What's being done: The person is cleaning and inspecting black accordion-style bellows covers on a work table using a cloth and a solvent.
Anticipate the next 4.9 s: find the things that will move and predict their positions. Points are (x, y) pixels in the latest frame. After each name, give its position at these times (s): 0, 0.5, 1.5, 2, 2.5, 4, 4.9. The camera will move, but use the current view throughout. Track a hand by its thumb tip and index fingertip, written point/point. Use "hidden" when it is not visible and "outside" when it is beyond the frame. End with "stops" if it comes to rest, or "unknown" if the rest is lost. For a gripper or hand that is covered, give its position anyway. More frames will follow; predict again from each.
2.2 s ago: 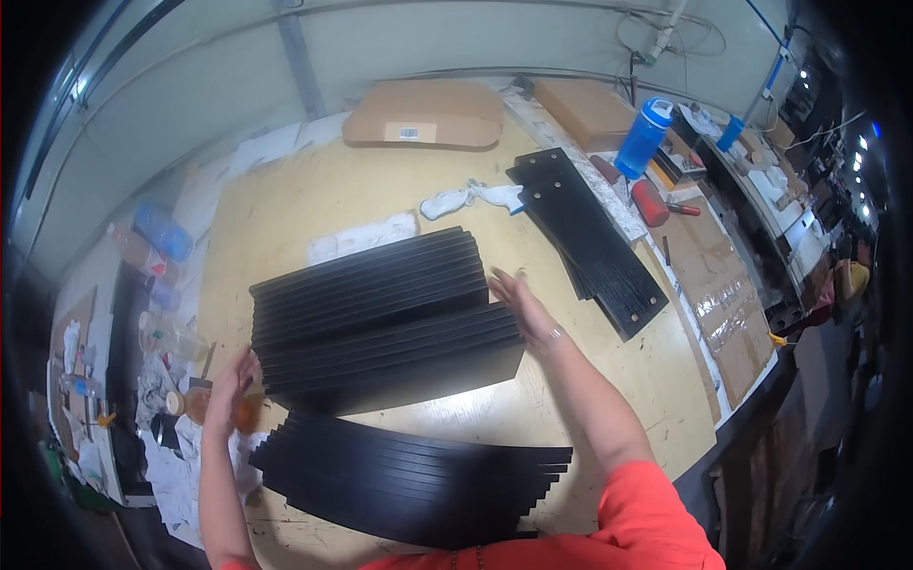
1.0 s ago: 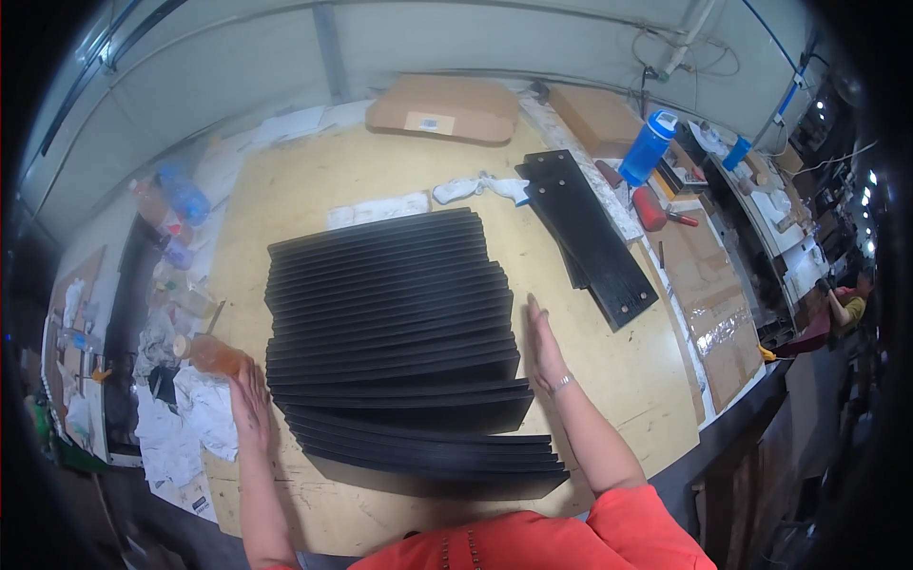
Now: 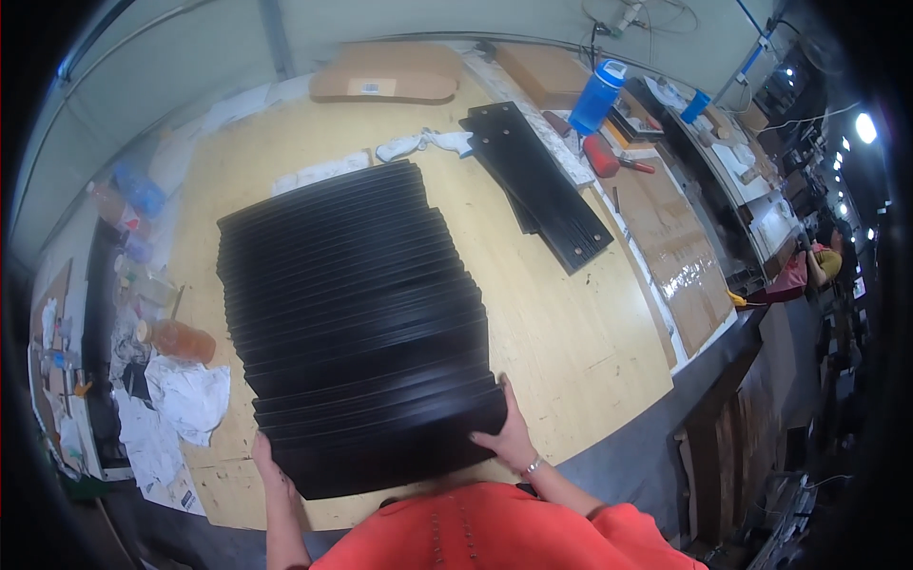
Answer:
stack of black panels: (357, 325) (364, 320) (363, 308) (368, 307) (367, 316) (367, 320) (358, 326)
left hand: (259, 433)/(271, 416) (273, 414)/(277, 398) (220, 264)/(250, 254) (230, 259)/(245, 244) (235, 273)/(251, 260) (239, 385)/(265, 366) (262, 454)/(261, 436)
right hand: (472, 433)/(509, 372) (478, 400)/(498, 351) (427, 188)/(413, 201) (433, 187)/(418, 204) (431, 194)/(420, 212) (492, 299)/(470, 299) (474, 385)/(480, 333)

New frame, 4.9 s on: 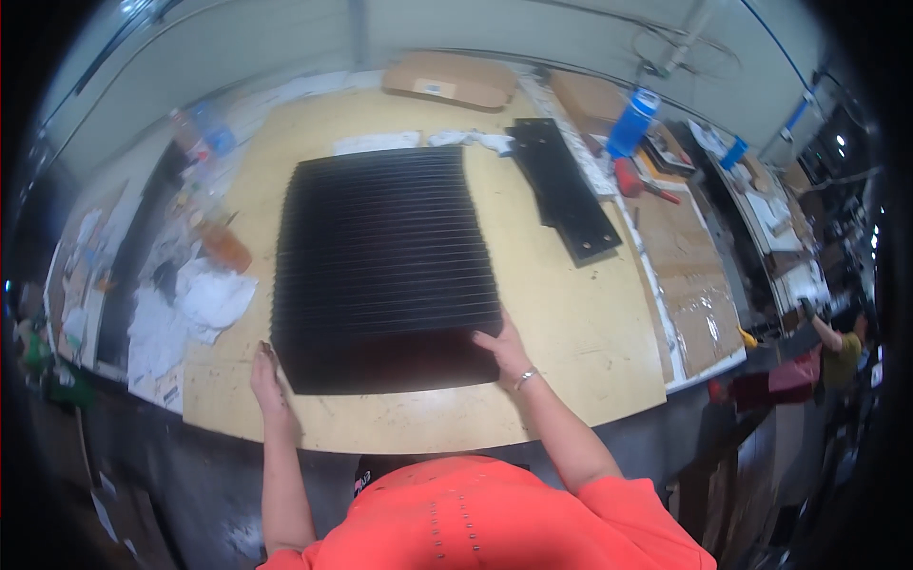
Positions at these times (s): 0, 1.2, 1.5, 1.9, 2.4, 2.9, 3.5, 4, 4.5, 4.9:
stack of black panels: (385, 268) (390, 243) stops
single black wood-grain panel: hidden (377, 363) (398, 357) (388, 383) (406, 408) (477, 418) hidden hidden hidden hidden
left hand: (263, 353)/(268, 342) (283, 362)/(286, 348) (313, 387)/(303, 355) (299, 401)/(292, 386) (309, 418)/(295, 413) (386, 406)/(395, 393) (528, 423)/(537, 425) (573, 293)/(566, 284) (588, 311)/(588, 298) (597, 314)/(596, 302)
right hand: (473, 338)/(489, 299) (378, 390)/(386, 371) (481, 364)/(534, 349) (478, 409)/(512, 381) (481, 425)/(508, 404) (436, 435)/(461, 399) (567, 473)/(568, 475) (694, 390)/(694, 388) (696, 222)/(693, 215) (658, 158)/(653, 151)

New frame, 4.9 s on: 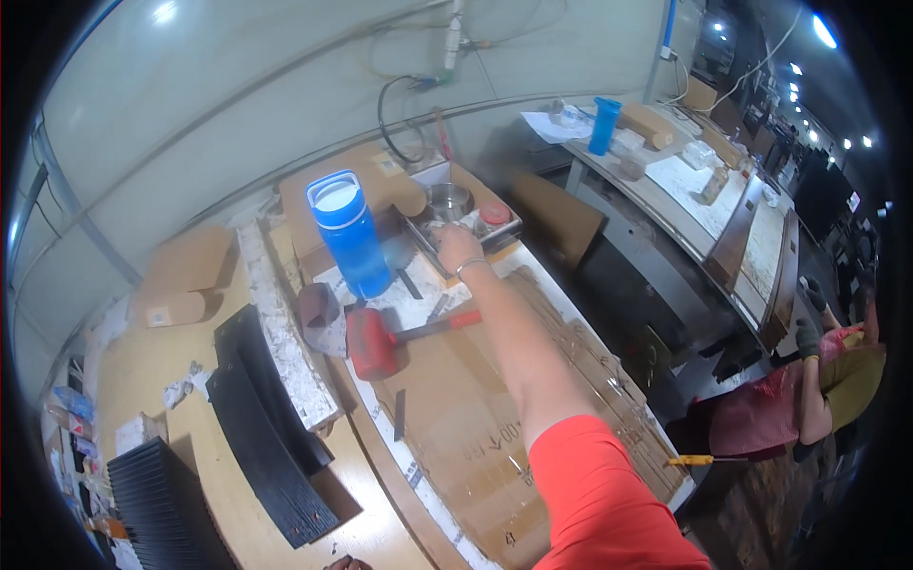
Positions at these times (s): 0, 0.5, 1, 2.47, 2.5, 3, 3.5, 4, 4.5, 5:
right hand: (441, 242)/(431, 233) (430, 225)/(422, 223) (441, 222)/(433, 215) (446, 240)/(458, 214) (446, 240)/(458, 214) (443, 242)/(452, 230) (444, 241)/(454, 229) (454, 221)/(457, 222) (455, 218)/(449, 216) (457, 216)/(449, 216)

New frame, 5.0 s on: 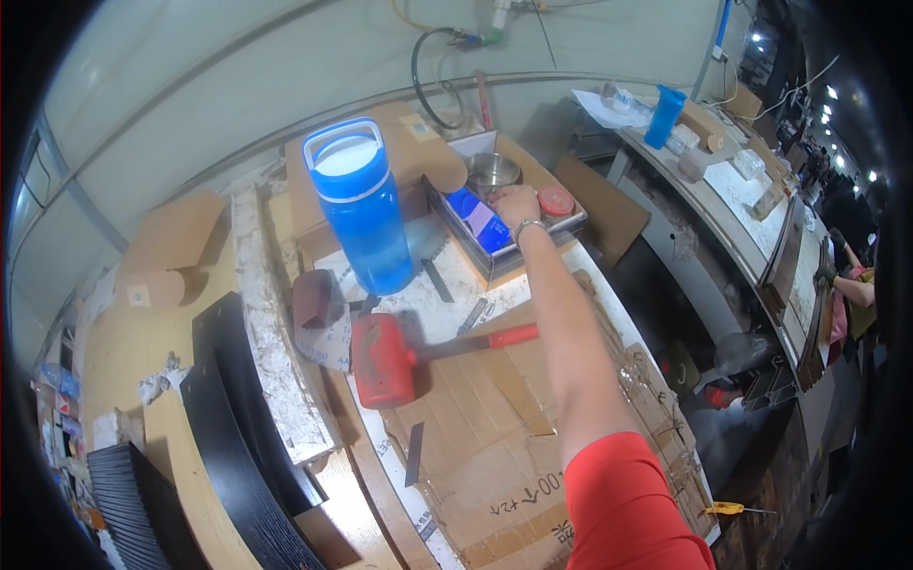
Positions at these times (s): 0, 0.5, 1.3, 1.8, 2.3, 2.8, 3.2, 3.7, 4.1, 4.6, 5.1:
right hand: (499, 199)/(489, 198) (503, 202)/(493, 197) (506, 199)/(496, 199) (523, 191)/(516, 184) (471, 561)/(461, 557) outside outside unknown

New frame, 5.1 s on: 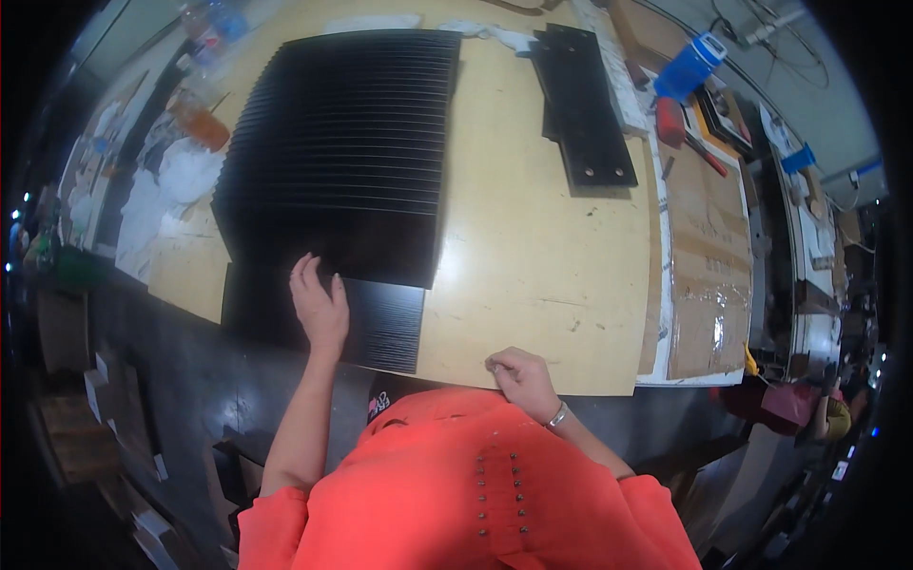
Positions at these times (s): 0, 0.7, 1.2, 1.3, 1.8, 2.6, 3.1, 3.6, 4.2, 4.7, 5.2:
stack of black panels: (342, 157) (342, 157) (342, 157) (338, 148) (339, 136) (320, 134) stops
single black wood-grain panel: (325, 316) (325, 308) (321, 258) (324, 260) (327, 256) (330, 251) (330, 251) (336, 269) (311, 261) (296, 252) (290, 247)
left hand: (333, 277)/(317, 258) (249, 300)/(234, 274) (246, 253)/(229, 228) (250, 248)/(231, 227) (251, 237)/(226, 226) (240, 271)/(225, 255) (251, 264)/(233, 246) (235, 270)/(231, 258) (197, 225)/(213, 212) (185, 230)/(193, 198) (182, 232)/(186, 201)
right hand: (499, 366)/(492, 362) (413, 334)/(449, 304) (434, 284)/(480, 244) (435, 282)/(483, 245) (430, 280)/(467, 242) (431, 285)/(468, 244) (428, 297)/(457, 256) (459, 306)/(487, 271) (507, 315)/(512, 285) (478, 316)/(511, 271) (456, 310)/(510, 257)

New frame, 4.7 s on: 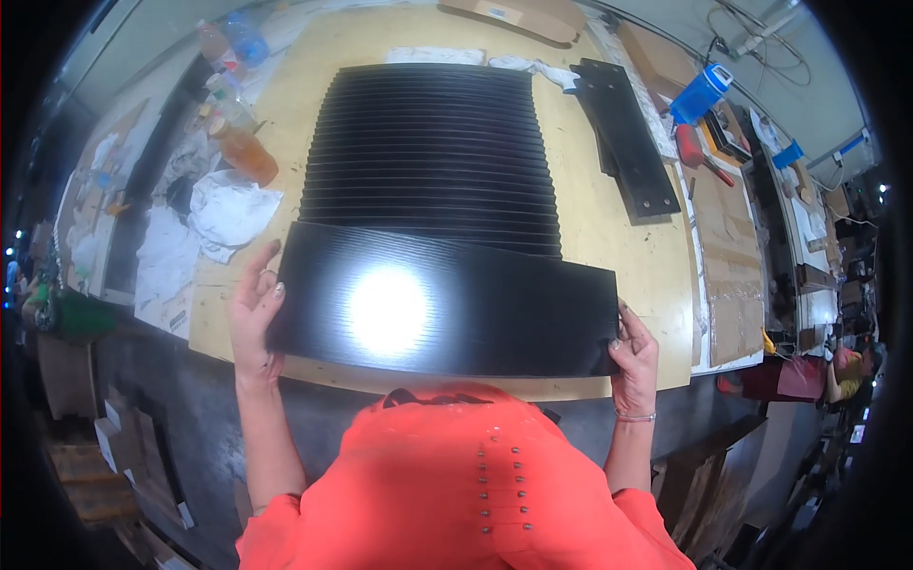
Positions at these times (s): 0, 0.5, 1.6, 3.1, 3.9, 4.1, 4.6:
stack of black panels: (431, 174) (431, 174) (431, 174) (429, 196) (461, 191) stops
single black wood-grain panel: (445, 305) (440, 301) (440, 345) (427, 299) hidden hidden hidden
white cloth: (233, 212) (233, 212) (233, 212) (233, 212) (233, 212) (226, 209) (253, 257)
left hand: (283, 288)/(280, 249) (274, 289)/(265, 251) (304, 331)/(306, 317) (336, 294)/(304, 269) (229, 276)/(236, 278) (209, 237)/(207, 237) (236, 283)/(243, 266)
right hand: (608, 339)/(616, 299) (597, 337)/(619, 288) (556, 360)/(558, 352) (519, 311)/(551, 277) (449, 348)/(439, 354) (397, 356)/(390, 332) (269, 280)/(288, 243)

